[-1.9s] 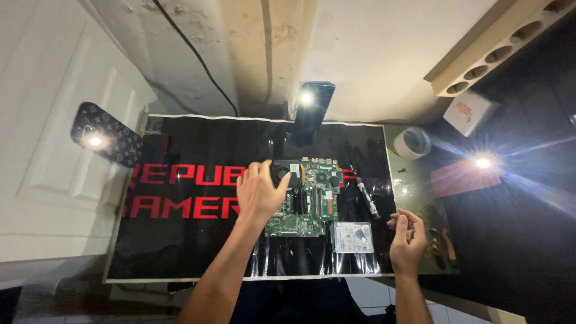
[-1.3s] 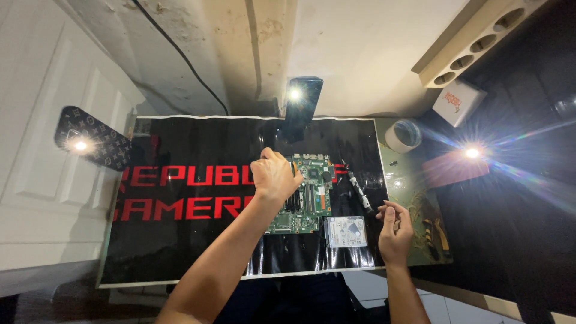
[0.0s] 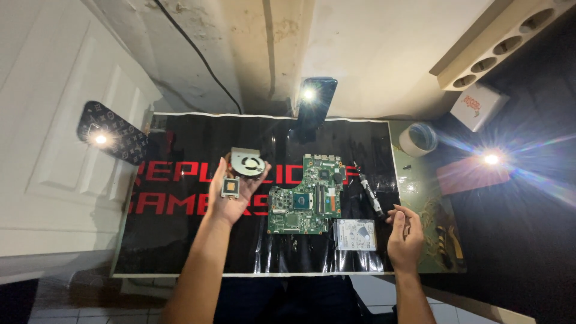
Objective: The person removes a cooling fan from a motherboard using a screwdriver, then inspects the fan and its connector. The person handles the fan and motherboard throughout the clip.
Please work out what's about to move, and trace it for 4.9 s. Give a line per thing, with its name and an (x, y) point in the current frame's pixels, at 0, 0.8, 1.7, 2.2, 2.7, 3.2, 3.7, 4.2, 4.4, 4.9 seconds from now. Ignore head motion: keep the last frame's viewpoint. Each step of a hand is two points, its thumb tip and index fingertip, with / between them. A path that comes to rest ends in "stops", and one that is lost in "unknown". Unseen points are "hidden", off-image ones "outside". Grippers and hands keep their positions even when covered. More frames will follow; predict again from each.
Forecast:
cooling fan with copper heatsink: (247, 167) (255, 179) (283, 195) (291, 211) (302, 223) (316, 220) (300, 238) (298, 236) (285, 229) (292, 228)
left hand: (224, 159)/(245, 153) (232, 181)/(254, 172) (239, 194)/(279, 185) (251, 210)/(289, 201) (262, 224)/(302, 216) (285, 235)/(276, 200) (304, 291)/(281, 209) (300, 270)/(283, 207) (283, 261)/(271, 204) (296, 270)/(275, 193)
right hand: (399, 214)/(395, 208) (400, 215)/(395, 209) (402, 214)/(393, 210) (358, 227)/(353, 218) (321, 233)/(319, 216) (335, 239)/(343, 218) (329, 256)/(326, 251) (322, 260)/(319, 250) (357, 235)/(371, 215) (371, 201)/(378, 200)

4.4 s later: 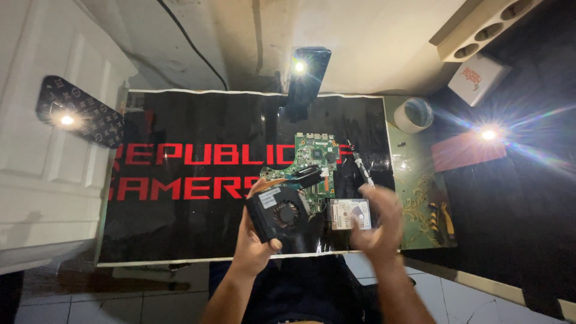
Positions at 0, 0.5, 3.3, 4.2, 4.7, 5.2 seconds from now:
cooling fan with copper heatsink: (279, 211) (286, 209) (281, 207) (272, 208) (252, 198) (253, 198)
small red-handled screwdriver: (148, 121) (148, 121) (148, 121) (148, 121) (148, 121) (193, 133)
left hand: (278, 244)/(263, 184) (292, 253)/(267, 172) (274, 244)/(264, 173) (267, 236)/(261, 177) (246, 219)/(245, 173) (247, 209)/(251, 183)
right hand: (354, 213)/(368, 193) (366, 178)/(372, 177) (365, 310)/(360, 309) (317, 257)/(333, 244) (311, 260)/(308, 267) (151, 130)/(155, 130)

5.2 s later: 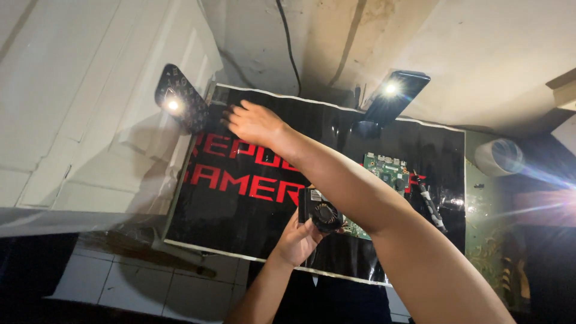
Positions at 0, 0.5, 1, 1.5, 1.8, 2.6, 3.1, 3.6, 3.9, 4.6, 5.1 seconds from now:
cooling fan with copper heatsink: (320, 210) (329, 215) (347, 218) (349, 220) (349, 220) (348, 221) (357, 234) (360, 244) (357, 242) (348, 228) (341, 223)
small red-handled screwdriver: (280, 137) (342, 165) (397, 257) (392, 256) (388, 256) (387, 257) (391, 264) (395, 272) (397, 269) (412, 255) (400, 252)
left hand: (314, 219)/(319, 194) (325, 244)/(324, 188) (344, 247)/(341, 188) (347, 250)/(347, 191) (347, 251)/(347, 192) (348, 251)/(348, 192) (358, 269)/(362, 206) (362, 279)/(365, 215) (361, 276)/(361, 212) (361, 266)/(349, 202) (352, 260)/(339, 198)
right hand: (233, 125)/(236, 126) (333, 165)/(329, 155) (393, 264)/(390, 251) (385, 262)/(381, 248) (385, 262)/(380, 248) (387, 264)/(379, 250) (391, 262)/(379, 259) (392, 270)/(384, 275) (394, 276)/(383, 264) (387, 255)/(388, 248) (380, 253)/(378, 246)

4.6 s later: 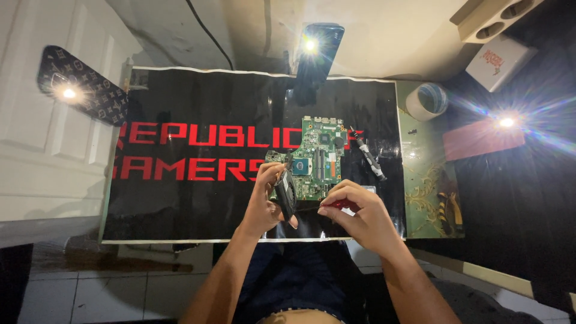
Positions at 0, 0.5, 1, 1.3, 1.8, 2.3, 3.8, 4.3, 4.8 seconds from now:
cooling fan with copper heatsink: (285, 193) (280, 191) (278, 190) (278, 191) (280, 191) (283, 190) (279, 187) stops
small red-handled screwdriver: (335, 205) (326, 206) (321, 203) (321, 202) (315, 204) (305, 203) (420, 193) (381, 196) (334, 201)
left hand: (302, 228)/(282, 168) (294, 224)/(275, 166) (292, 224)/(271, 164) (293, 223)/(272, 164) (295, 222)/(273, 164) (298, 223)/(277, 165) (288, 220)/(268, 161) (280, 218)/(267, 158) (274, 213)/(278, 165)
right hand: (320, 212)/(321, 205) (315, 211)/(312, 205) (315, 208)/(312, 204) (313, 208)/(310, 201) (313, 210)/(308, 200) (304, 204)/(305, 203) (412, 186)/(414, 188) (437, 189)/(432, 186) (332, 210)/(332, 197)

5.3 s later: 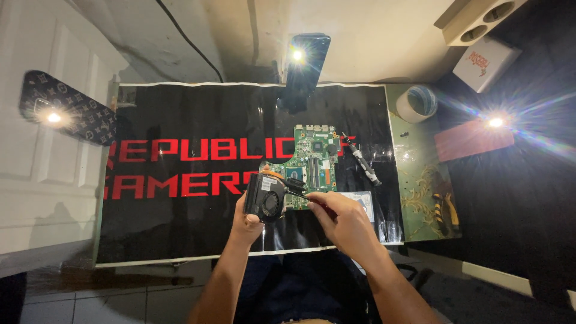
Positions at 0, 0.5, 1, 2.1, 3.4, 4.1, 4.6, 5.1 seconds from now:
small red-handled screwdriver: (309, 198) (307, 198) (306, 198) (300, 190) (302, 185) (301, 185) (302, 185) hidden
left hand: (252, 224)/(277, 183) (259, 220)/(276, 182) (254, 224)/(270, 172) (261, 212)/(272, 180) (265, 219)/(270, 174) (275, 225)/(275, 177) (279, 221)/(276, 177) (281, 217)/(274, 171)
right hand: (309, 205)/(304, 197) (308, 205)/(303, 195) (306, 204)/(302, 195) (305, 194)/(314, 200) (302, 187)/(305, 184) (304, 187)/(304, 188) (303, 187)/(303, 187) (297, 185)/(297, 185)

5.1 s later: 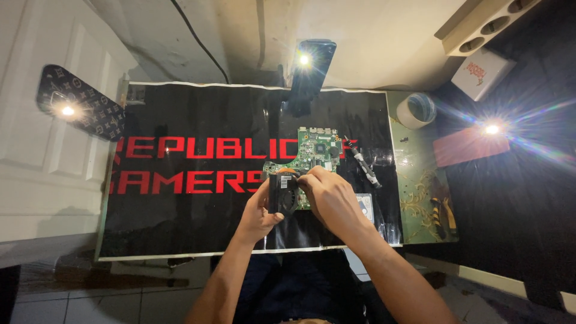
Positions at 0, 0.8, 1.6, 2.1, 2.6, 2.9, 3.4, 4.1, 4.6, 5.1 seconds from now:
cooling fan with copper heatsink: (283, 193) (270, 180) (278, 185) (277, 188) (276, 188) (278, 190) stops
small red-handled screwdriver: hidden hidden hidden (342, 217) (318, 204) (315, 207) (317, 206) (310, 200) (310, 199) (313, 203)
left hand: (285, 215)/(279, 170) (257, 187)/(276, 171) (262, 193)/(276, 172) (285, 206)/(283, 177) (290, 208)/(289, 181) (290, 209)/(288, 181) (293, 209)/(286, 175) (292, 208)/(288, 180) (290, 206)/(275, 173) (293, 208)/(282, 177)
right hand: (301, 185)/(301, 185) (405, 187)/(406, 187) (418, 194)/(418, 192) (339, 224)/(338, 213) (321, 215)/(316, 204) (319, 216)/(315, 205) (319, 213)/(317, 198) (313, 205)/(324, 218) (316, 205)/(313, 202) (315, 206)/(316, 205)

